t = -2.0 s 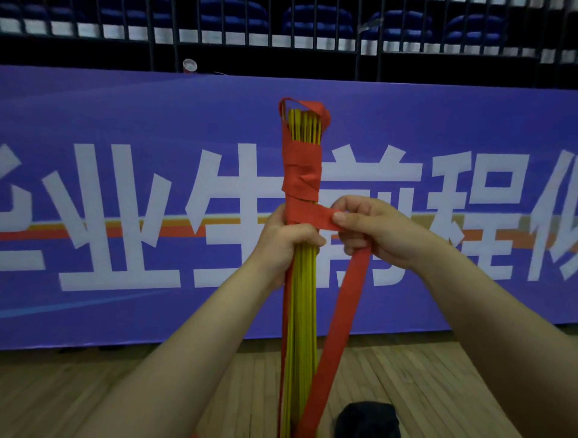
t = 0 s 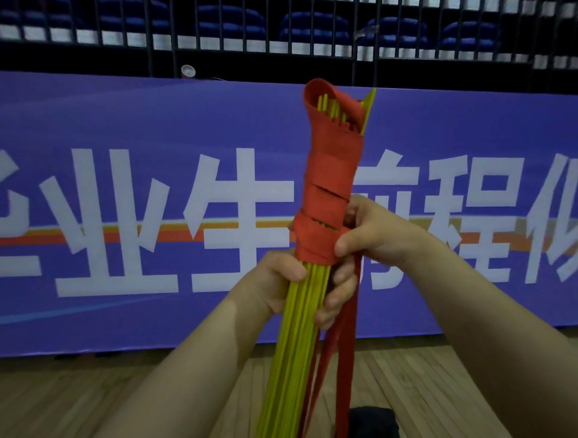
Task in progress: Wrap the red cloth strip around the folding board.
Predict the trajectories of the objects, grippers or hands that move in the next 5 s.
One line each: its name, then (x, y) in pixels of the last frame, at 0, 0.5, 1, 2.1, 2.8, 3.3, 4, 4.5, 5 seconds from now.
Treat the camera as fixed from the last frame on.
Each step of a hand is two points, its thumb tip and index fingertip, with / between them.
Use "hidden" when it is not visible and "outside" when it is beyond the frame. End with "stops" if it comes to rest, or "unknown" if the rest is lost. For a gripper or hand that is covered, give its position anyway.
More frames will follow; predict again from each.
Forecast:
yellow folding slat bundle: (310, 275) (311, 261) (318, 251) (304, 265) (313, 268) (302, 271) (313, 276) (287, 289) (315, 282)
red cloth strip: (322, 226) (315, 202) (329, 196) (333, 198) (315, 223) (303, 233) (310, 233) (293, 261) (319, 230)
right hand: (333, 255)/(299, 233) (330, 201)/(329, 209) (333, 202)/(335, 218) (345, 212)/(340, 217) (310, 235)/(318, 231) (321, 250)/(324, 245) (302, 250)/(303, 243) (310, 275)/(329, 278) (312, 239)/(313, 247)

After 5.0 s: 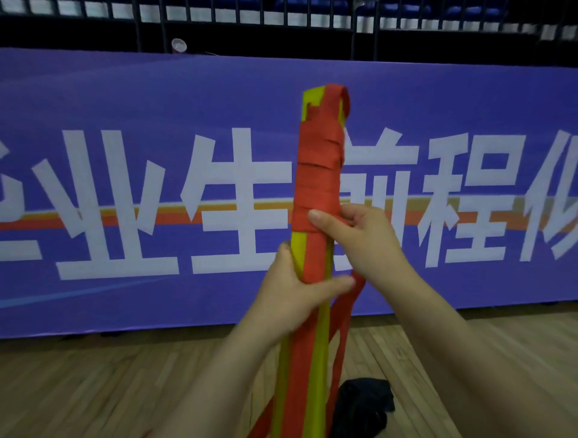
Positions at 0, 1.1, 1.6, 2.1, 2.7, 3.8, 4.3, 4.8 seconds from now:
yellow folding slat bundle: (311, 255) (296, 270) (292, 267) (304, 274) (324, 293) (315, 287) (297, 301) (324, 285)
red cloth strip: (314, 203) (301, 234) (295, 236) (314, 241) (337, 256) (323, 242) (303, 267) (339, 241)
left hand: (340, 275)/(319, 255) (318, 281)/(300, 270) (321, 281)/(301, 269) (328, 303)/(312, 276) (343, 339)/(348, 294) (348, 318)/(324, 291) (314, 342)/(317, 324) (345, 325)/(341, 292)
right hand: (307, 212)/(309, 220) (319, 233)/(332, 250) (316, 254)/(328, 256) (321, 262)/(326, 244) (332, 293)/(309, 262) (307, 252)/(315, 265) (325, 282)/(342, 297) (322, 263)/(328, 271)

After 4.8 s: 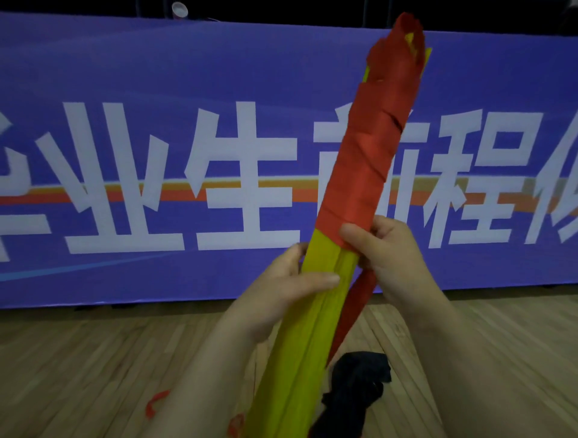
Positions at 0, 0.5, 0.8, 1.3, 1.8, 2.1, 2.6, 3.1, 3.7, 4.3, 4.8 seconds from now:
yellow folding slat bundle: (331, 253) (306, 257) (319, 270) (307, 260) (333, 269) (311, 255) (329, 270) (300, 257) (336, 254) (322, 256) (304, 240)
red cloth strip: (347, 210) (314, 230) (327, 234) (314, 236) (340, 247) (319, 228) (338, 244) (307, 239) (341, 228) (324, 243) (308, 231)
left hand: (351, 289)/(346, 261) (336, 280)/(322, 270) (340, 326)/(360, 301) (340, 285)/(311, 277) (337, 322)/(361, 305) (332, 280)/(311, 263) (341, 323)/(343, 300) (333, 279)/(317, 272) (367, 308)/(349, 271) (341, 327)/(348, 304) (329, 281)/(306, 263)
right hand: (329, 231)/(335, 238) (331, 243)/(345, 258) (339, 254)/(313, 248) (337, 240)/(341, 263) (321, 278)/(309, 263) (318, 239)/(323, 249) (336, 270)/(315, 251) (325, 259)/(336, 273) (318, 249)/(324, 244) (326, 263)/(319, 240) (322, 246)/(319, 252)

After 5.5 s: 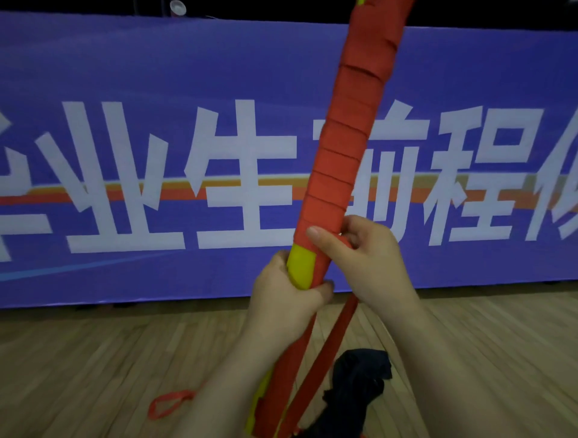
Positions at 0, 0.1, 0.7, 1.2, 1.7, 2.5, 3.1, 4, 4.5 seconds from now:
yellow folding slat bundle: (317, 233) (305, 227) (338, 230) (310, 239) (341, 237) (335, 235) (309, 223) (293, 225) (331, 238)
red cloth strip: (323, 215) (310, 231) (333, 243) (314, 234) (337, 246) (330, 258) (307, 254) (304, 264) (326, 251)
left hand: (340, 285)/(314, 265) (322, 283)/(305, 277) (335, 308)/(328, 270) (334, 297)/(310, 269) (342, 328)/(343, 281) (338, 363)/(352, 320) (333, 330)/(333, 312) (327, 321)/(315, 303) (327, 334)/(333, 299)
right hand: (305, 226)/(312, 231) (328, 225)/(318, 226) (322, 263)/(313, 246) (330, 253)/(323, 250) (333, 264)/(307, 253) (336, 276)/(304, 260) (320, 271)/(312, 267) (324, 269)/(332, 274) (304, 271)/(311, 273)

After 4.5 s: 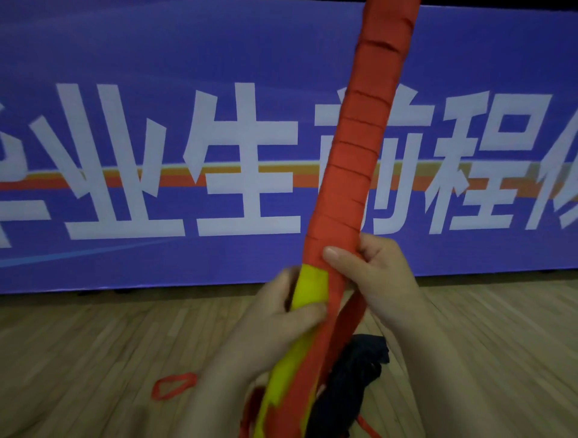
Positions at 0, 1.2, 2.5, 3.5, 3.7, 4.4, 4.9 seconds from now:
yellow folding slat bundle: (337, 221) (319, 219) (355, 220) (327, 222) (322, 209) (340, 222) (328, 198)
red cloth strip: (331, 235) (314, 262) (349, 269) (327, 278) (321, 246) (331, 296) (327, 256)
left hand: (332, 318)/(338, 283) (336, 320)/(318, 291) (372, 377)/(366, 342) (360, 367)/(375, 341) (370, 341)/(325, 282) (354, 385)/(373, 321) (370, 308)/(343, 282)
right hand: (309, 255)/(316, 257) (323, 280)/(345, 275) (363, 292)/(329, 251) (338, 295)/(298, 273) (297, 267)/(315, 254) (340, 324)/(295, 292) (356, 270)/(348, 267)

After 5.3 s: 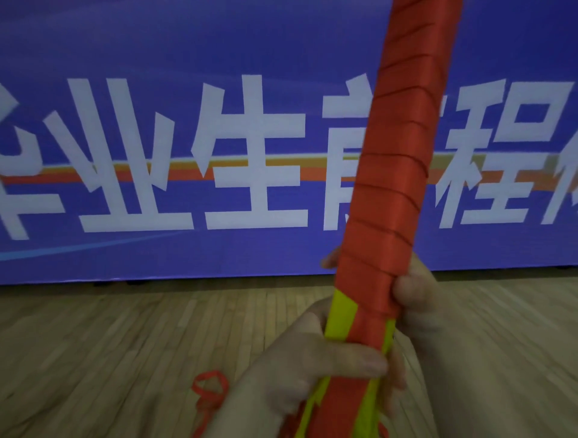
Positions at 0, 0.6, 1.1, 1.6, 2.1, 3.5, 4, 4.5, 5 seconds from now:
yellow folding slat bundle: (387, 203) (341, 182) (379, 181) (332, 167) (343, 182) (263, 194) (294, 205) (262, 202) (224, 203)
red cloth strip: (372, 266) (337, 251) (357, 253) (326, 245) (334, 253) (299, 292) (314, 314) (299, 329) (291, 329)
left hand: (407, 392)/(414, 316) (365, 326)/(361, 299) (359, 340)/(374, 288) (348, 292)/(345, 264) (357, 348)/(385, 313) (306, 230)/(284, 219) (326, 238)/(338, 198) (295, 229)/(299, 216) (251, 219)/(260, 214)
right hand: (394, 293)/(333, 253) (370, 260)/(354, 241) (358, 274)/(329, 249) (351, 250)/(332, 236) (336, 271)/(314, 255) (307, 298)/(319, 285) (308, 342)/(292, 328) (334, 331)/(344, 337) (330, 320)/(342, 329)

